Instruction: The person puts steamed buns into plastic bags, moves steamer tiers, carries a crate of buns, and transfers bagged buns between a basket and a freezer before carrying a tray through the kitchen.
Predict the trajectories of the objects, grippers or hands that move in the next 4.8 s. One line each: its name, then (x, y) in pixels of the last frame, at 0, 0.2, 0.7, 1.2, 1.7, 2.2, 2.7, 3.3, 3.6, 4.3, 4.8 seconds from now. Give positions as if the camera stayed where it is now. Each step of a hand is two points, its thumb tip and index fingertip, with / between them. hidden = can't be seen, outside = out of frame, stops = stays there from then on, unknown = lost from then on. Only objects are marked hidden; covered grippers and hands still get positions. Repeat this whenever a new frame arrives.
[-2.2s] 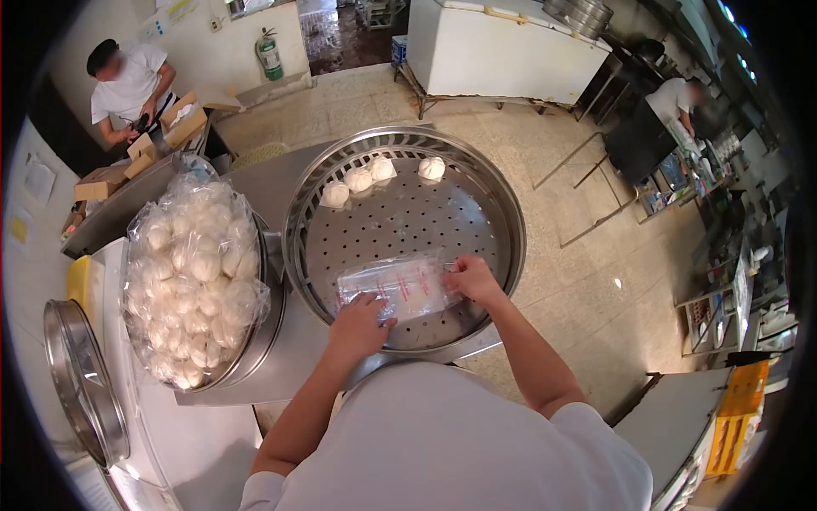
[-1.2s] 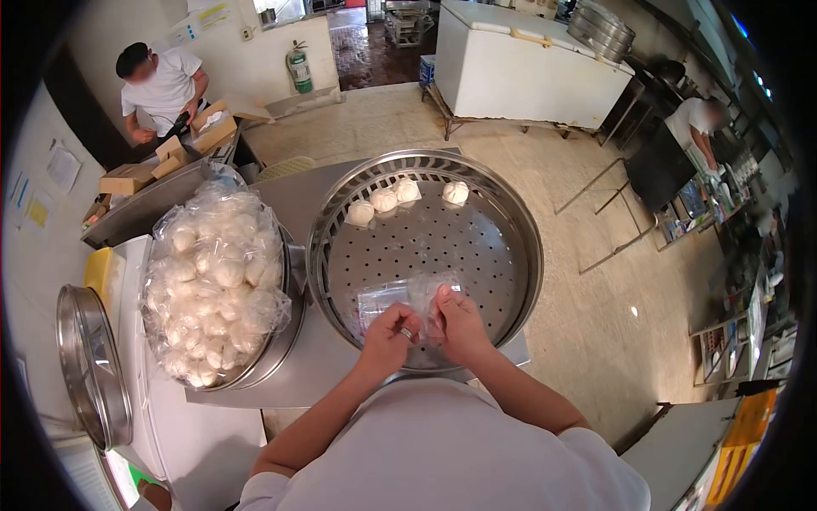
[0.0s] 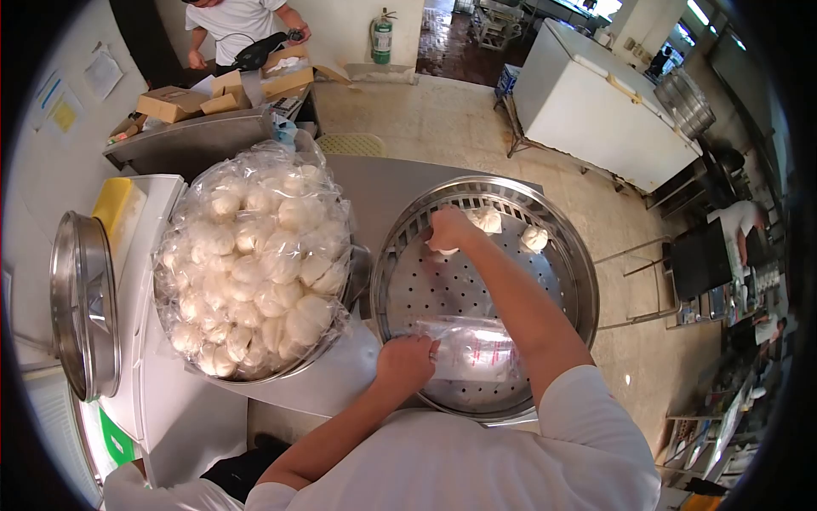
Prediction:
single clear plastic bag: (437, 332) (440, 332) (439, 329) (439, 329) (442, 327) (443, 327) (447, 325) (446, 322) (445, 322) (442, 307) (437, 333)
white steamed bun: (443, 241) (461, 258) (479, 254) stops
white steamed bun: (535, 238) (535, 238) (535, 238) (535, 238) (535, 238) (535, 238) (530, 238) (530, 241) (531, 240) (511, 293) (447, 357)
left hand: (435, 348)/(424, 352) (436, 349)/(426, 353) (433, 353)/(426, 353) (435, 349)/(426, 352) (438, 347)/(426, 353) (439, 347)/(428, 353) (440, 349)/(431, 353) (442, 346)/(429, 353) (440, 348)/(429, 354) (430, 315)/(460, 314) (434, 324)/(462, 327)
right hand: (437, 240)/(438, 228) (448, 258)/(451, 244) (469, 230)/(474, 220) (466, 233)/(460, 210) (483, 236)/(488, 212) (498, 213)/(503, 196) (525, 250)/(532, 230) (523, 247)/(529, 224) (526, 253)/(534, 229) (499, 297)/(512, 286) (495, 348)/(496, 335)

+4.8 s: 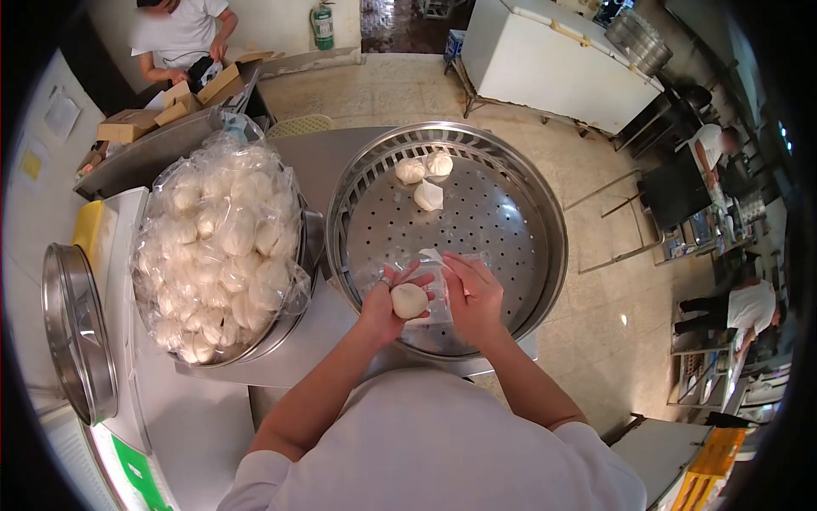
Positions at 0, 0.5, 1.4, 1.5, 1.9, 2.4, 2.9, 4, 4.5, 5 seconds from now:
single clear plastic bag: (393, 277) (389, 277) (376, 254) (379, 258) (405, 274) (460, 317) (450, 313) (423, 294) (406, 333) (271, 318)
white steamed bun: (429, 195) (429, 195) (412, 203) (406, 211) (463, 228) (471, 341) (459, 316) (422, 297) (412, 343) (277, 325)
left hand: (388, 268)/(419, 267) (383, 267)/(413, 271) (374, 261)/(392, 274) (385, 265)/(390, 280) (411, 285)/(395, 281) (436, 293)/(434, 285) (436, 304)/(436, 308) (464, 342)/(467, 338) (418, 317)/(407, 303) (253, 305)/(256, 292)
right hand: (447, 277)/(444, 262) (408, 311)/(415, 279) (407, 208)/(412, 184) (399, 223)/(404, 193) (470, 217)/(463, 212) (474, 338)/(454, 313) (474, 297)/(448, 296) (445, 310)/(436, 306) (417, 325)/(415, 318) (366, 304)/(364, 292)

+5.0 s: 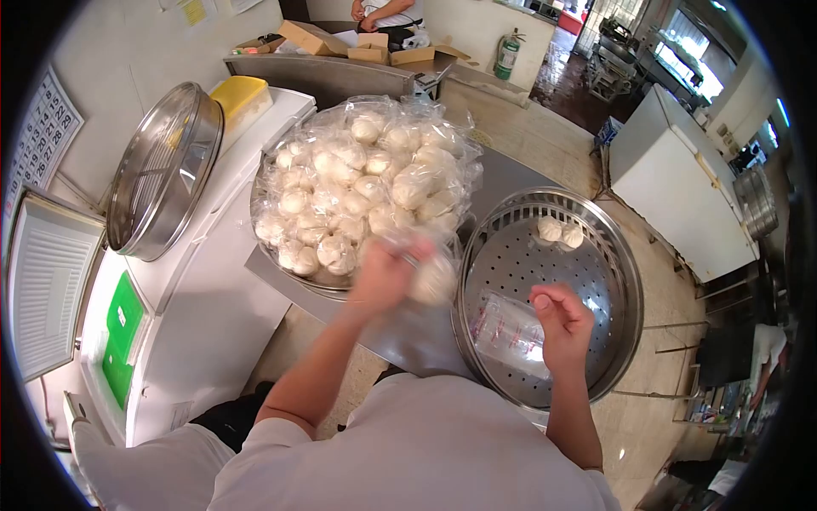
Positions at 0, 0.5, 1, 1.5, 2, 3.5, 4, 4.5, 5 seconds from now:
single clear plastic bag: (430, 272) (293, 196) hidden hidden hidden hidden hidden hidden hidden
single clear plastic bag: hidden hidden (520, 339) (519, 335) (551, 342) (515, 278) stops
left hand: (421, 253)/(430, 244) (295, 171)/(288, 165) (507, 294)/(512, 285) (516, 363)/(519, 337) (511, 362)/(510, 337) (517, 292)/(505, 298) (517, 288)/(504, 296) stops
right hand: (536, 301)/(534, 292) (575, 331)/(576, 330) (547, 352)/(551, 361) (543, 350)/(541, 356) (602, 344)/(599, 351) (546, 233)/(548, 220) (533, 250)/(543, 230) (569, 219)/(577, 237) (559, 217)/(570, 228)

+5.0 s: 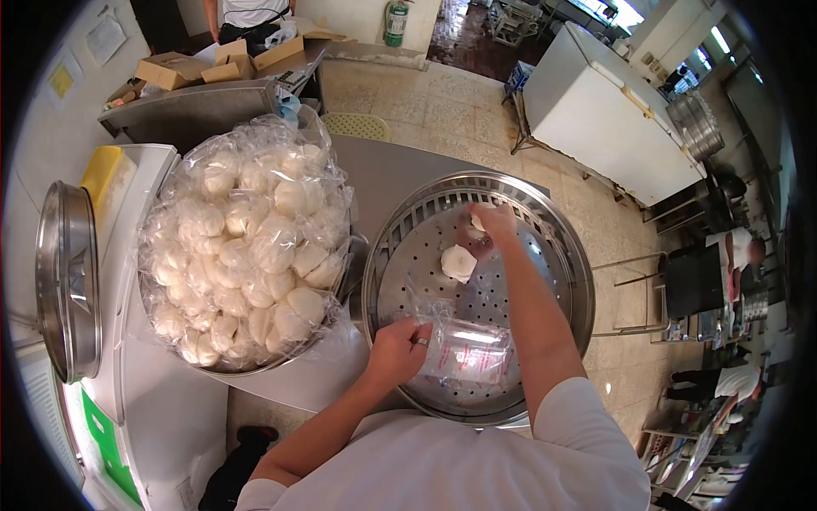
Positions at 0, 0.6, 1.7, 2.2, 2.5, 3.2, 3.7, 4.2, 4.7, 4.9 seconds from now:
stack of clear plastic bags with red print: (465, 353) (465, 353) (465, 353) (465, 353) (465, 353) (465, 353) (465, 353) (444, 354) (446, 356) (440, 413)
single clear plastic bag: (431, 313) (429, 314) (448, 363) (423, 355) (408, 370) (358, 429) (237, 187) hidden hidden hidden
white steamed bun: (458, 263) (448, 273) (472, 408) (439, 411) (414, 412) (331, 493) hidden hidden hidden hidden
left hand: (429, 327)/(415, 340) (427, 329)/(414, 339) (444, 370)/(445, 374) (458, 404)/(459, 398) (453, 420)/(455, 417) (360, 407)/(367, 391) (240, 181)/(237, 174) (350, 367)/(349, 349) (436, 444)/(434, 428) (486, 439)/(498, 417)
right hand: (472, 208)/(489, 215) (439, 261)/(453, 247) (477, 370)/(453, 349) (460, 365)/(441, 362) (441, 388)/(427, 380) (355, 451)/(344, 444) (475, 388)/(483, 373) (478, 371)/(494, 346) (481, 384)/(476, 376) (501, 427)/(493, 421)

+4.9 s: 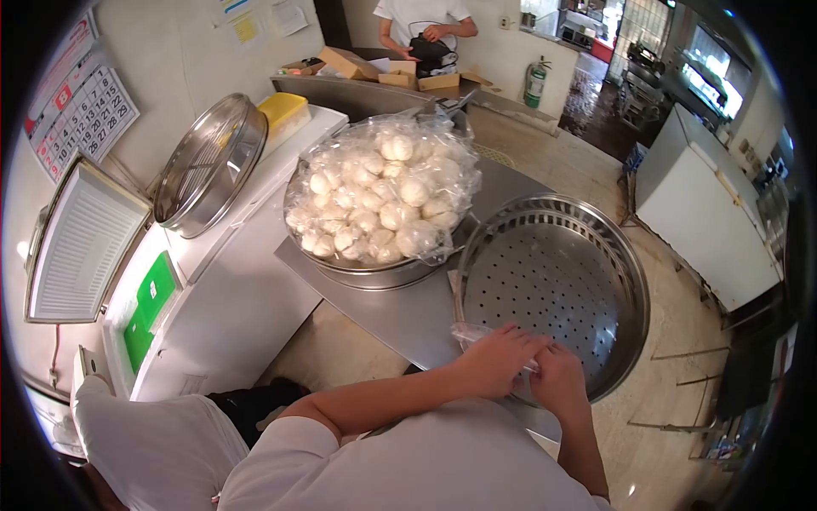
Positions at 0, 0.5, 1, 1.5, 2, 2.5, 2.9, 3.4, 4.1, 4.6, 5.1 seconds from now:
perforated steel steamer tier: (553, 300) (553, 300) (568, 321) (574, 329) (566, 350) (575, 502) outside hidden hidden hidden hidden
stack of clear plastic bags with red print: (492, 342) (527, 328) (527, 349) (516, 362) (517, 368) (568, 468) outside outside outside outside outside
left hand: (523, 371)/(539, 346) (530, 342)/(528, 342) (542, 358)/(534, 354) (521, 372)/(517, 369) (521, 385)/(518, 376) (556, 508)/(550, 506) outside unknown
right hand: (538, 368)/(533, 356) (549, 421)/(562, 407) (534, 427)/(547, 429) (550, 418)/(570, 444) (518, 427)/(528, 429) outside outside unknown

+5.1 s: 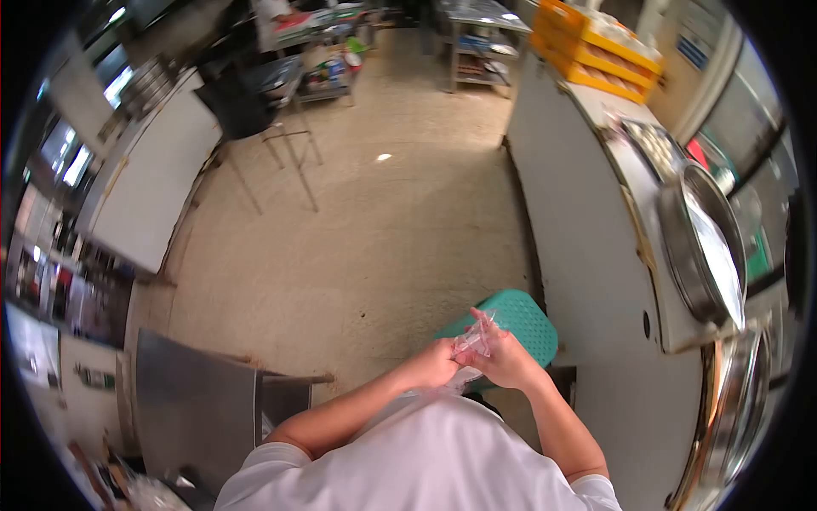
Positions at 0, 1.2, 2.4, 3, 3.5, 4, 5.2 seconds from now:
stack of clear plastic bags with red print: (472, 345) (749, 419) (629, 416) (603, 492) outside outside outside
left hand: (462, 361)/(472, 356) (572, 347)/(571, 344) (636, 409)/(637, 403) (599, 490)/(588, 488) outside outside outside

